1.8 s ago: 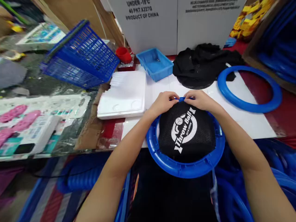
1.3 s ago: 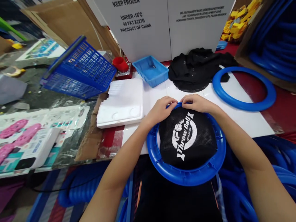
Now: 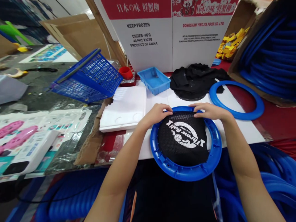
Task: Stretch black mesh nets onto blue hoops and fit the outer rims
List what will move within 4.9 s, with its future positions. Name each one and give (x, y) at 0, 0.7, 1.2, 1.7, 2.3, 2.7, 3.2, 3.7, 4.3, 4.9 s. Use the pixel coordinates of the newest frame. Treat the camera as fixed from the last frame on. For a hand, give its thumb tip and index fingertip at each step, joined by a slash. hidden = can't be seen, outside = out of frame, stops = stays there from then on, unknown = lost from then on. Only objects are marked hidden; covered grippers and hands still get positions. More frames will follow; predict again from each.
blue hoop with black Throw Ball mesh net: (185, 141) (186, 140) (185, 140) (187, 141) (185, 142) (186, 142) (187, 142) (186, 145) (186, 144) (187, 148)
left hand: (172, 112)/(173, 114) (172, 111)/(174, 111) (172, 110)/(173, 111) (172, 112)/(173, 112) (178, 112)/(180, 113) (178, 111)/(179, 104) (177, 110)/(178, 106) (178, 111)/(180, 110) (181, 111)/(182, 110) (179, 113)/(185, 116)
right hand: (194, 116)/(196, 116) (193, 110)/(195, 112) (193, 110)/(194, 113) (194, 110)/(194, 113) (194, 112)/(195, 114) (189, 111)/(187, 112) (188, 109)/(186, 110) (187, 110)/(186, 112) (187, 111)/(186, 114) (188, 114)/(186, 116)

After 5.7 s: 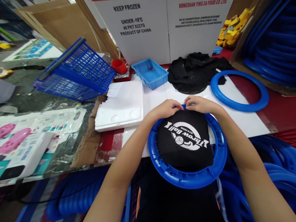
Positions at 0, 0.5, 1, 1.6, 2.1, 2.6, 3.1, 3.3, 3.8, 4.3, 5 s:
blue hoop with black Throw Ball mesh net: (187, 145) (186, 121) (189, 136) (189, 135) (189, 135) (191, 133) (193, 133) (194, 133) (191, 135) stops
left hand: (178, 109)/(184, 111) (160, 105)/(164, 101) (180, 118)/(177, 114) (173, 111)/(170, 110) (171, 107)/(170, 108) (170, 106)/(170, 108) (171, 106)/(171, 108) (172, 105)/(172, 107) (181, 117)/(178, 111) (177, 104)/(179, 106) (176, 103)/(177, 101)
right hand: (186, 108)/(187, 110) (199, 114)/(200, 108) (196, 120)/(197, 116) (199, 109)/(202, 108) (199, 106)/(201, 106) (198, 104)/(202, 105) (199, 104)/(203, 105) (199, 106)/(202, 107) (192, 115)/(188, 109) (193, 103)/(194, 105) (193, 102)/(194, 104)

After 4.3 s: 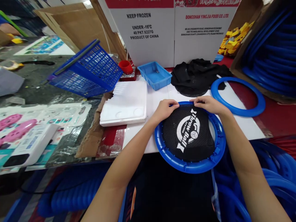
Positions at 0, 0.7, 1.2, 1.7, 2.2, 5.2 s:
blue hoop with black Throw Ball mesh net: (190, 136) (189, 134) (189, 136) (188, 136) (188, 137) (179, 121)
left hand: (179, 105)/(180, 107) (178, 104)/(179, 103) (178, 106)/(180, 104) (179, 106)/(183, 107) (184, 116)/(188, 113) unknown
right hand: (194, 105)/(195, 107) (194, 104)/(195, 106) (194, 106)/(196, 109) (194, 105)/(193, 106) (190, 112)/(186, 110) (192, 104)/(192, 101)

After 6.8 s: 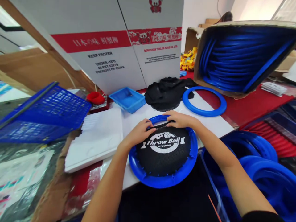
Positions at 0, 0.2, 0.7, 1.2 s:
left hand: (157, 130)/(154, 131) (154, 130)/(151, 130) (150, 125)/(150, 126) (147, 122)/(149, 123)
right hand: (168, 126)/(168, 125) (168, 123)/(167, 124) (168, 118)/(169, 120) (167, 117)/(168, 119)

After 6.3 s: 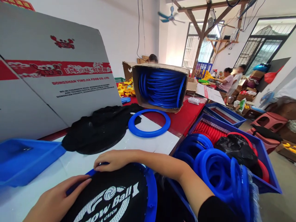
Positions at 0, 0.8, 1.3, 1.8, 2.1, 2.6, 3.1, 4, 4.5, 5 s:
blue hoop with black Throw Ball mesh net: (110, 200) (109, 202) (106, 203) (104, 202) (105, 205) (97, 211) (99, 210) (96, 213) (91, 219) outside
smooth blue outer rim ring: (149, 123) (149, 123) (149, 123) (149, 123) (149, 123) (149, 123) (149, 123) (152, 124) (147, 124) (50, 193)
right hand: (96, 173)/(97, 172) (91, 175)/(97, 173) (96, 175)/(105, 169) (116, 152)/(118, 154) (120, 159)/(121, 159) (126, 143)/(121, 145) (128, 139)/(126, 137) (138, 138)/(136, 129) (146, 136)/(146, 131) (124, 199)/(85, 190)

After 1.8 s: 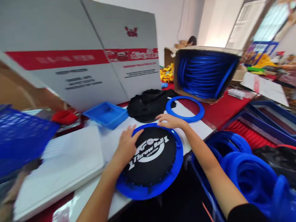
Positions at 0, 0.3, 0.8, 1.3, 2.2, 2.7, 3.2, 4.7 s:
blue hoop with black Throw Ball mesh net: (149, 157) (150, 159) (148, 159) (148, 160) (148, 160) (145, 162) (126, 182) (115, 204)
smooth blue outer rim ring: (185, 109) (185, 109) (185, 109) (185, 109) (185, 109) (182, 108) (133, 135) (139, 174)
left hand: (134, 141)/(142, 131) (136, 148)/(150, 138) (154, 152)/(154, 134) (160, 157)/(159, 138) outside/(186, 211) (151, 202)/(154, 185) (137, 201)/(140, 181) outside/(124, 200)
right hand: (157, 125)/(158, 127) (159, 131)/(160, 131) (163, 120)/(160, 121) (165, 118)/(163, 116) (172, 120)/(170, 112) (180, 119)/(180, 115) (175, 158)/(154, 141) (182, 206)/(155, 198)

